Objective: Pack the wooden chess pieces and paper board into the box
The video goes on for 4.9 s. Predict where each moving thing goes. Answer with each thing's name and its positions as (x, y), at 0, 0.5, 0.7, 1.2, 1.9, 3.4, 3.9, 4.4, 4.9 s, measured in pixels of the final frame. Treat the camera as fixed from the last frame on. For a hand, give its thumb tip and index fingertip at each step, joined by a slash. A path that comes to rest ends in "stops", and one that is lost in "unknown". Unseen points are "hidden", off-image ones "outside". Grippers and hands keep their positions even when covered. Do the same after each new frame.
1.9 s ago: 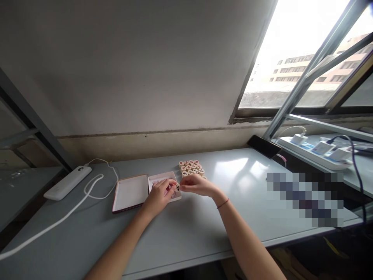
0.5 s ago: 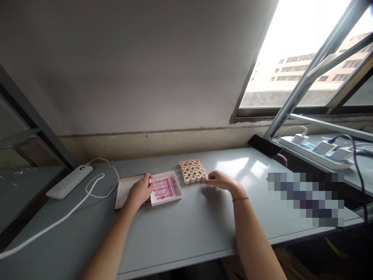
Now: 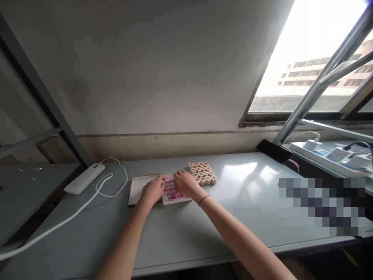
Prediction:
folded paper board with red lines: (174, 190) (202, 187) (212, 200) (214, 200) (216, 191) (216, 191) (216, 191) (215, 196) (213, 197)
left hand: (163, 182)/(164, 182) (161, 186)/(161, 178) (161, 185)/(161, 177) (170, 179)/(169, 181) (175, 213)/(172, 219) (179, 206)/(174, 216) (180, 204)/(173, 215) (176, 198)/(171, 206) (165, 178)/(166, 174)
right hand: (178, 183)/(176, 181) (203, 177)/(203, 174) (213, 192)/(214, 185) (209, 188)/(210, 191) (184, 213)/(187, 217) (187, 207)/(191, 213) (208, 189)/(212, 195) (219, 192)/(212, 188) (217, 191)/(217, 191)

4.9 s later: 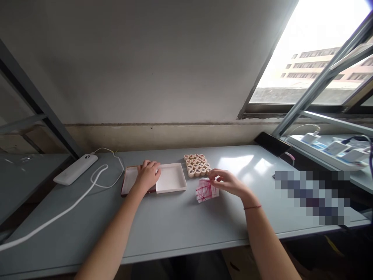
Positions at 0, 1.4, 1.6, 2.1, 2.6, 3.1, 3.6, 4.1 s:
folded paper board with red lines: (206, 190) (171, 188) (171, 187) (169, 189) (173, 190) stops
white box base: (171, 178) (173, 188) stops
red-edged box lid: (134, 180) (131, 188) stops
round wooden chess piece: (186, 158) (186, 158) (186, 158) (186, 158) (184, 158) (183, 159) (167, 168) (162, 179)
left hand: (159, 170)/(161, 166) (159, 173)/(161, 174) (158, 174)/(161, 175) (158, 174)/(161, 175) (156, 173)/(160, 173) (152, 173)/(159, 170) (168, 172)/(171, 165) (165, 180)/(166, 180)
right hand: (211, 183)/(211, 184) (176, 181)/(175, 183) (176, 180)/(175, 179) (170, 191)/(170, 187) (185, 158)/(185, 157) (185, 159)/(182, 159) (166, 170)/(167, 167) (176, 173)/(170, 171)

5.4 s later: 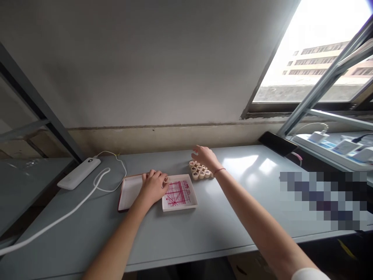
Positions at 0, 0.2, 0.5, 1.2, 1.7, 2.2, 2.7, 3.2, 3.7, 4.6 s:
round wooden chess piece: hidden (194, 158) (194, 159) (173, 175) (172, 185) stops
round wooden chess piece: hidden hidden hidden hidden hidden hidden hidden hidden (197, 155) (185, 184)
left hand: (167, 182)/(168, 179) (167, 183)/(169, 180) (168, 184)/(169, 181) (174, 177)/(178, 173) (173, 184)/(173, 185) (170, 185)/(174, 178) (172, 187)/(176, 178) (176, 185)/(176, 181) (179, 182)/(175, 173) (181, 187)/(182, 187)
right hand: (195, 155)/(194, 152) (194, 159)/(193, 155) (195, 162)/(192, 159) (180, 168)/(180, 166) (183, 173)/(180, 170) (177, 185)/(175, 184) (179, 180)/(177, 178) (198, 157)/(198, 154) (196, 156)/(195, 152) unknown

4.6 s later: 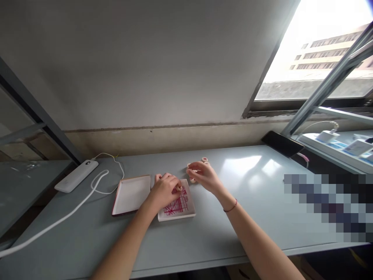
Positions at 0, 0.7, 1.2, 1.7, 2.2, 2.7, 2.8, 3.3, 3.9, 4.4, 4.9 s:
round wooden chess piece: (205, 160) (205, 160) (205, 160) (205, 157) (203, 158) (179, 175) (179, 176) (183, 187) stops
left hand: (177, 189)/(179, 189) (175, 191)/(177, 180) (177, 188)/(177, 184) (180, 192)/(180, 184) (182, 192)/(182, 183) (183, 183)/(184, 172) (182, 182)/(184, 174) (184, 190)/(183, 190) (175, 192)/(174, 182) (168, 194)/(170, 190) (165, 191)/(169, 190)

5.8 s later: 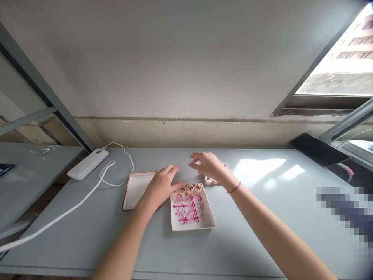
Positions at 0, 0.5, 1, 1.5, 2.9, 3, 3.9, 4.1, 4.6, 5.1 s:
round wooden chess piece: (195, 162) (181, 183) (176, 201) (178, 203) (175, 197) stops
round wooden chess piece: hidden hidden hidden hidden (206, 162) (207, 161) (184, 181) (182, 196) stops
left hand: (185, 182)/(183, 171) (181, 189)/(185, 185) (176, 205)/(177, 205) (167, 186)/(170, 188) (175, 178)/(181, 179) (173, 179)/(179, 179) (182, 189)/(187, 181) (185, 200)/(186, 200) (182, 204)/(187, 190) (183, 205)/(188, 185)
right hand: (192, 165)/(191, 161) (192, 177)/(191, 173) (189, 187)/(185, 182) (182, 206)/(177, 206) (207, 167)/(205, 162) (208, 168)/(204, 162) (188, 183)/(187, 176) (196, 179)/(195, 175) (196, 197)/(189, 193) (187, 203)/(186, 204)

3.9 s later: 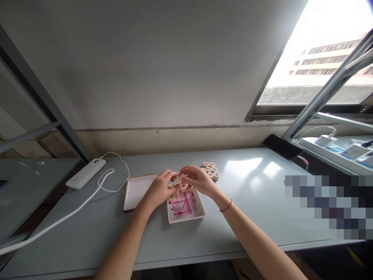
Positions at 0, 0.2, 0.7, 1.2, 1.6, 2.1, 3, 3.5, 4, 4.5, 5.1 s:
round wooden chess piece: (178, 178) (178, 192) stops
round wooden chess piece: hidden hidden hidden hidden hidden (206, 163) (204, 165) (183, 179) (185, 188) (188, 192) (186, 194)
left hand: (177, 185)/(181, 178) (180, 194)/(181, 194) (178, 200)/(181, 187) (179, 201)/(183, 184) (179, 201)/(183, 183) (182, 198)/(185, 181) (183, 201)/(185, 182) (185, 184)/(187, 173) (187, 191)/(185, 192) (186, 196)/(185, 195) (181, 198)/(183, 182)
right hand: (181, 178)/(181, 174) (188, 174)/(187, 173) (189, 190)/(182, 187) (182, 198)/(181, 199) (183, 197)/(182, 199) (204, 163)/(203, 161) (205, 166)/(203, 162) (183, 180)/(183, 179) (194, 172)/(193, 171) (193, 183)/(190, 179) (190, 196)/(190, 196)

